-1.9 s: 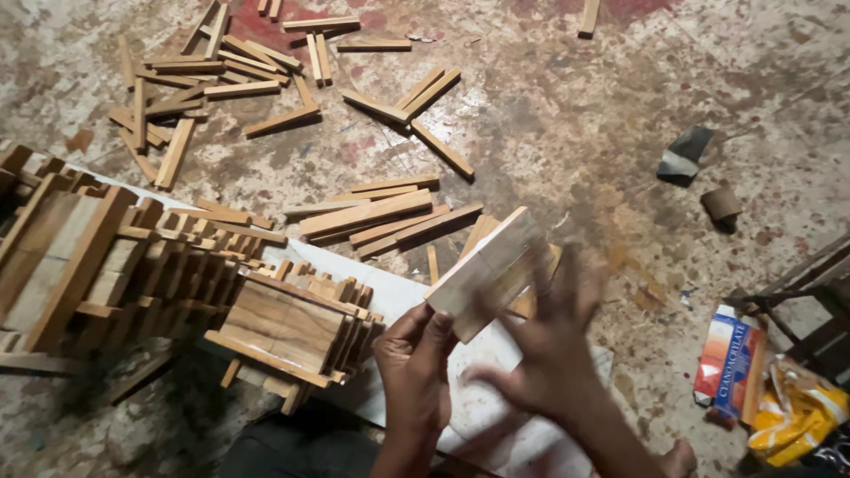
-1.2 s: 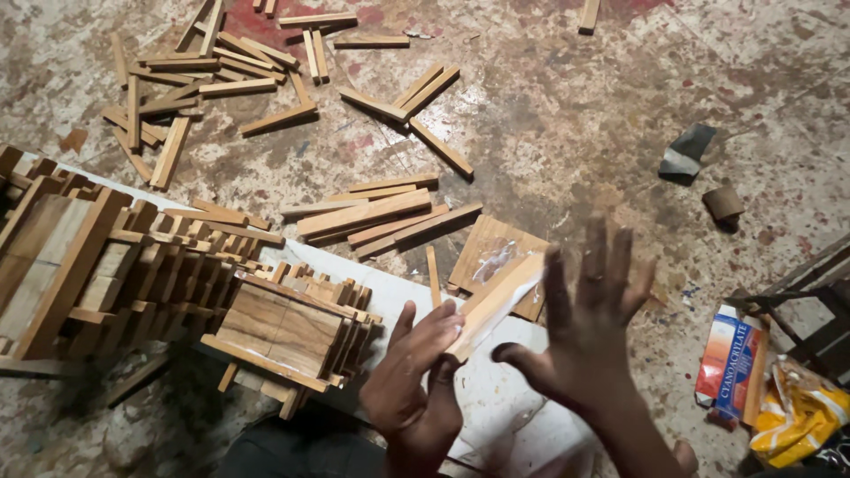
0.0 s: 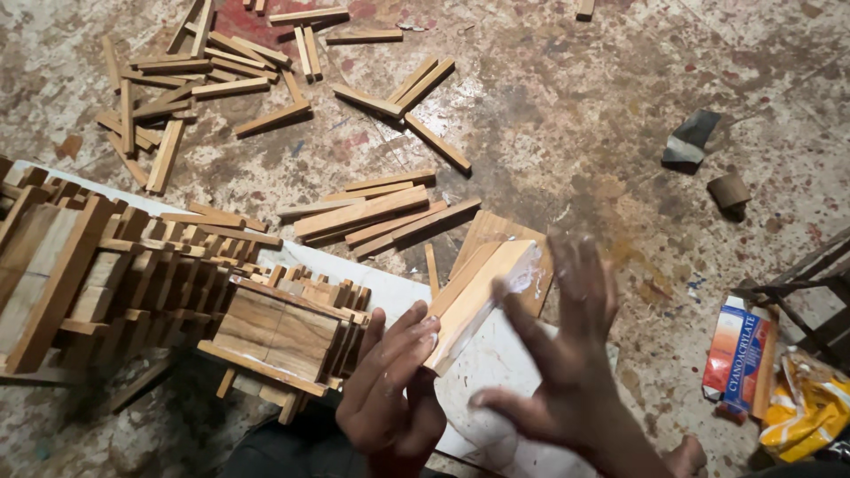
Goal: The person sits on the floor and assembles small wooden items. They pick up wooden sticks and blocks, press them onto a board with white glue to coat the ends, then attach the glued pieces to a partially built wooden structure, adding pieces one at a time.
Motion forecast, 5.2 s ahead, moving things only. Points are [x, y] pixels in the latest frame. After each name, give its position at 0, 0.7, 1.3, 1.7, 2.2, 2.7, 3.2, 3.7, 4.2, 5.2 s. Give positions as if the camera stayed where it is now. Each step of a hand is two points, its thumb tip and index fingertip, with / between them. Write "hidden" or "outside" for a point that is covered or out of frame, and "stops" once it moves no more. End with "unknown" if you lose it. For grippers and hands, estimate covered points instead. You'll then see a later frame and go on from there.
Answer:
flat rectangular wooden panel: [481, 304] [471, 292] [472, 293] [471, 293] [467, 292] [467, 282] [567, 440] outside [542, 403] [604, 400]
left hand: [414, 361]/[426, 341] [420, 337]/[425, 326] [423, 335]/[426, 325] [423, 337]/[425, 326] [420, 336]/[423, 325] [432, 327]/[432, 305] [502, 416]/[516, 398] outside [439, 464]/[417, 430] [444, 412]/[447, 357]
right hand: [466, 401]/[495, 284] [439, 450]/[442, 343] [450, 437]/[452, 335] [454, 436]/[458, 322] [439, 458]/[446, 345] [422, 471]/[424, 356] [636, 461]/[687, 356] outside [642, 451]/[654, 380] [688, 427]/[689, 373]

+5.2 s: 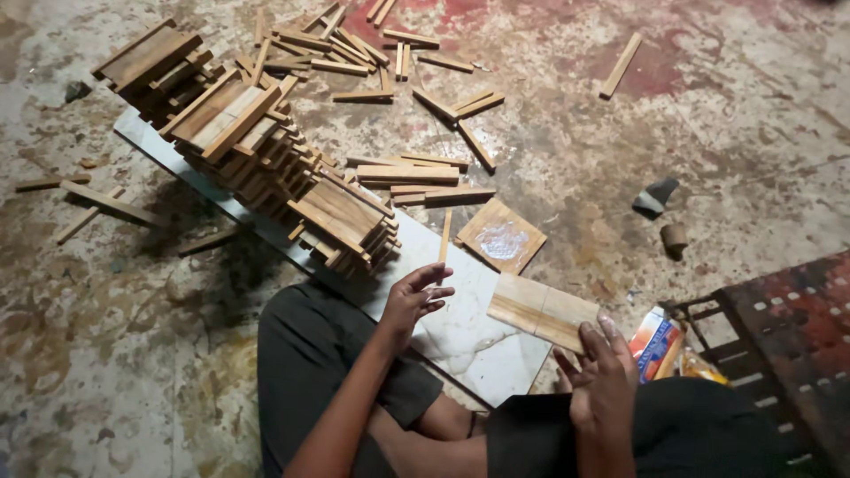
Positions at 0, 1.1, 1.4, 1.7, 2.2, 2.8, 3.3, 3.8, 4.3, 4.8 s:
flat rectangular wooden panel: [543, 312] [543, 314] [547, 314] [547, 313] [549, 313] [556, 316] [560, 319] [551, 319] [545, 315] [541, 316]
left hand: [437, 287]/[449, 256] [414, 268]/[421, 267] [417, 265]/[418, 256] [424, 274]/[428, 273] [423, 280]/[420, 274] [438, 285]/[445, 282] [440, 282]/[443, 276] [440, 298]/[451, 286] [449, 294]/[445, 279] [434, 295]/[439, 289]
right hand: [591, 327]/[603, 309] [583, 332]/[598, 317] [588, 331]/[603, 318] [588, 332]/[603, 319] [589, 335]/[603, 323] [594, 337]/[605, 329] [594, 333]/[603, 324] [583, 330]/[595, 320] [576, 325]/[589, 314] [574, 325]/[586, 316]

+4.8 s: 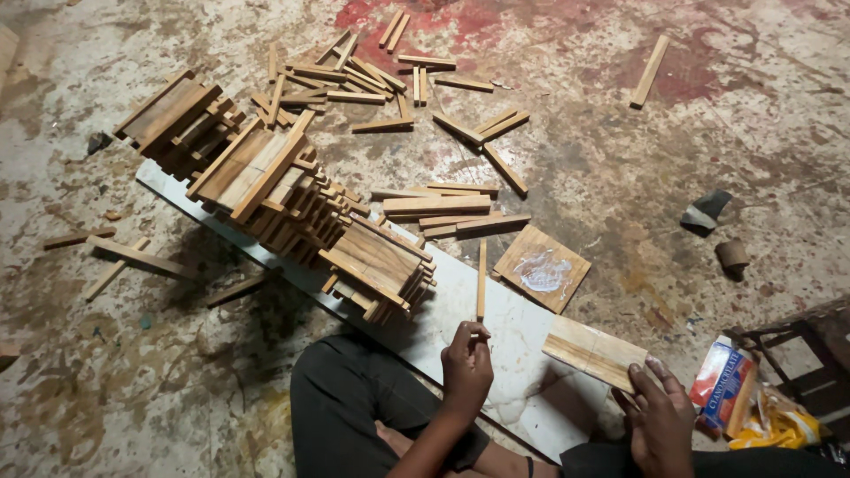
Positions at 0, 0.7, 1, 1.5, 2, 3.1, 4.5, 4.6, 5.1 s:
flat rectangular wooden panel: [595, 355] [581, 301] [566, 259] [558, 267] [560, 268] [550, 275] [522, 256] [526, 258] [534, 260]
left hand: [479, 342]/[484, 335] [488, 324]/[479, 304] [509, 285]/[508, 280] [490, 265]/[492, 282] [479, 262]/[486, 273] [497, 260]/[506, 253] [504, 270]/[494, 266] [509, 272]/[500, 265] [511, 279]/[507, 267]
right hand: [636, 366]/[646, 353] [620, 304]/[624, 288] [601, 257]/[602, 243] [595, 254]/[596, 242] [598, 261]/[597, 248] [587, 262]/[586, 250] [529, 282]/[558, 232] [531, 279]/[566, 228] [539, 287]/[547, 240]

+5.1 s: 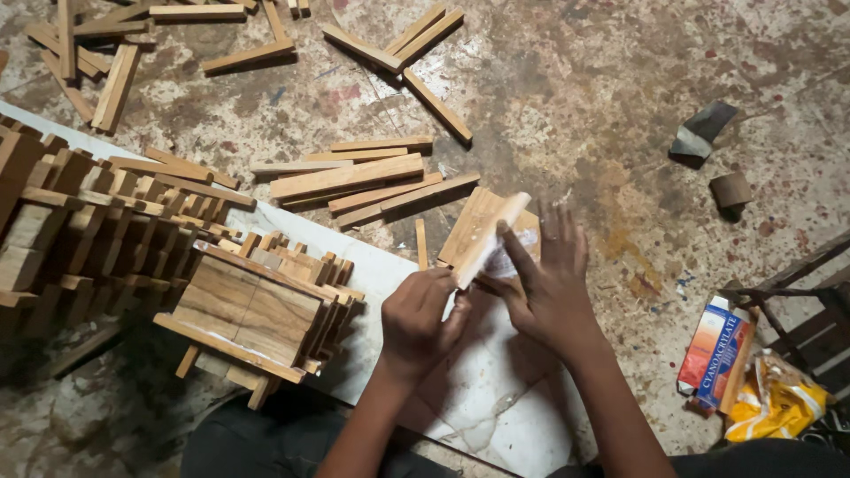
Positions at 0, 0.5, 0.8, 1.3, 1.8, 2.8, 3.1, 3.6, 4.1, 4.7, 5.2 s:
flat rectangular wooden panel: [489, 240] [495, 236] [541, 234] [529, 302] [494, 406] [484, 361] stops
pair of wooden sticks: [424, 33] [424, 33] [424, 33] [424, 33] [424, 33] [424, 33] [424, 33] [406, 45] [456, 57] [587, 254] [604, 232]
left hand: [459, 295]/[451, 282] [460, 281]/[449, 280] [486, 297]/[474, 277] [451, 324]/[461, 293] [428, 408]/[416, 372] [429, 380]/[405, 352] [425, 339]/[390, 311] [428, 272]/[417, 256] [415, 279]/[417, 273] [427, 294]/[429, 315] [436, 293]/[436, 294]
right hand: [499, 284]/[503, 226] [534, 254]/[570, 204] [582, 247]/[605, 201] [558, 301]/[596, 226] [495, 453]/[553, 336] [527, 346]/[578, 296] [510, 282]/[531, 247] [374, 70]/outside [394, 77]/outside [594, 246]/[564, 237] [620, 249]/[629, 231]

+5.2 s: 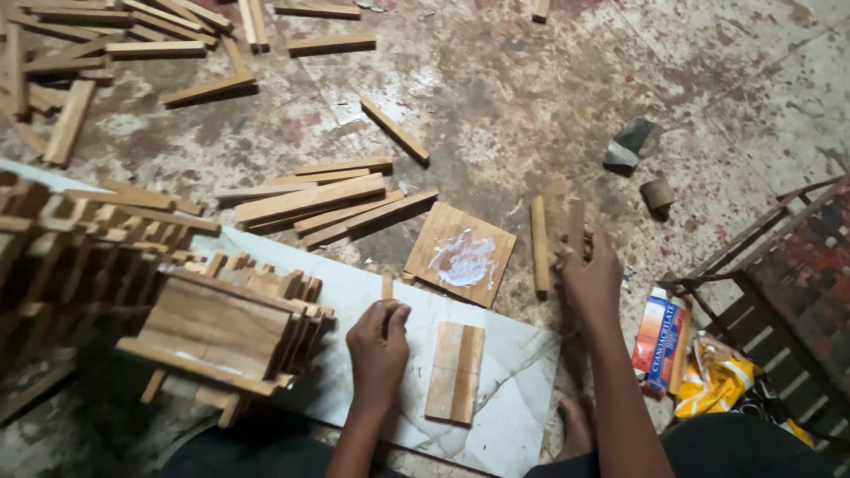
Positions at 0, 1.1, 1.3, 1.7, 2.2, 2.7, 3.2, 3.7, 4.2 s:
pair of wooden sticks: [556, 239] [540, 242] [541, 241] [541, 241] [534, 231] stops
left hand: [402, 299]/[402, 302] [387, 300]/[394, 304] [383, 298]/[391, 317] [392, 294]/[389, 313] [397, 303]/[397, 313] [399, 285]/[393, 292] [387, 281]/[384, 295] [396, 285]/[397, 307] [372, 289]/[374, 302]
right hand: [568, 250]/[575, 234] [545, 246]/[567, 219] [552, 243]/[571, 225] [548, 237]/[573, 218] [544, 242]/[562, 226] [527, 251]/[553, 225] stops

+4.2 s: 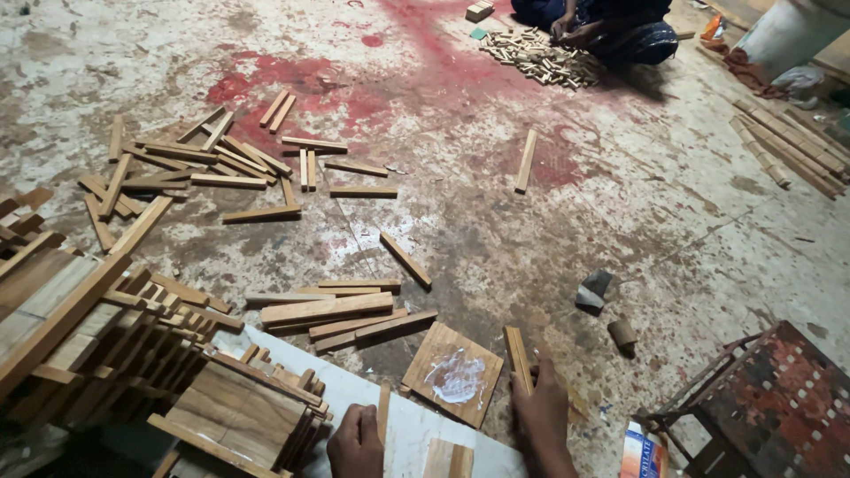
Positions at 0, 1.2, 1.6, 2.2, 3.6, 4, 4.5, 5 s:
left hand: [374, 395]/[373, 409] [395, 384]/[385, 386] [400, 387]/[388, 383] [404, 385]/[393, 388] [390, 389]/[399, 401] [407, 407]/[398, 397] [395, 403]/[394, 379] [396, 384]/[415, 355]

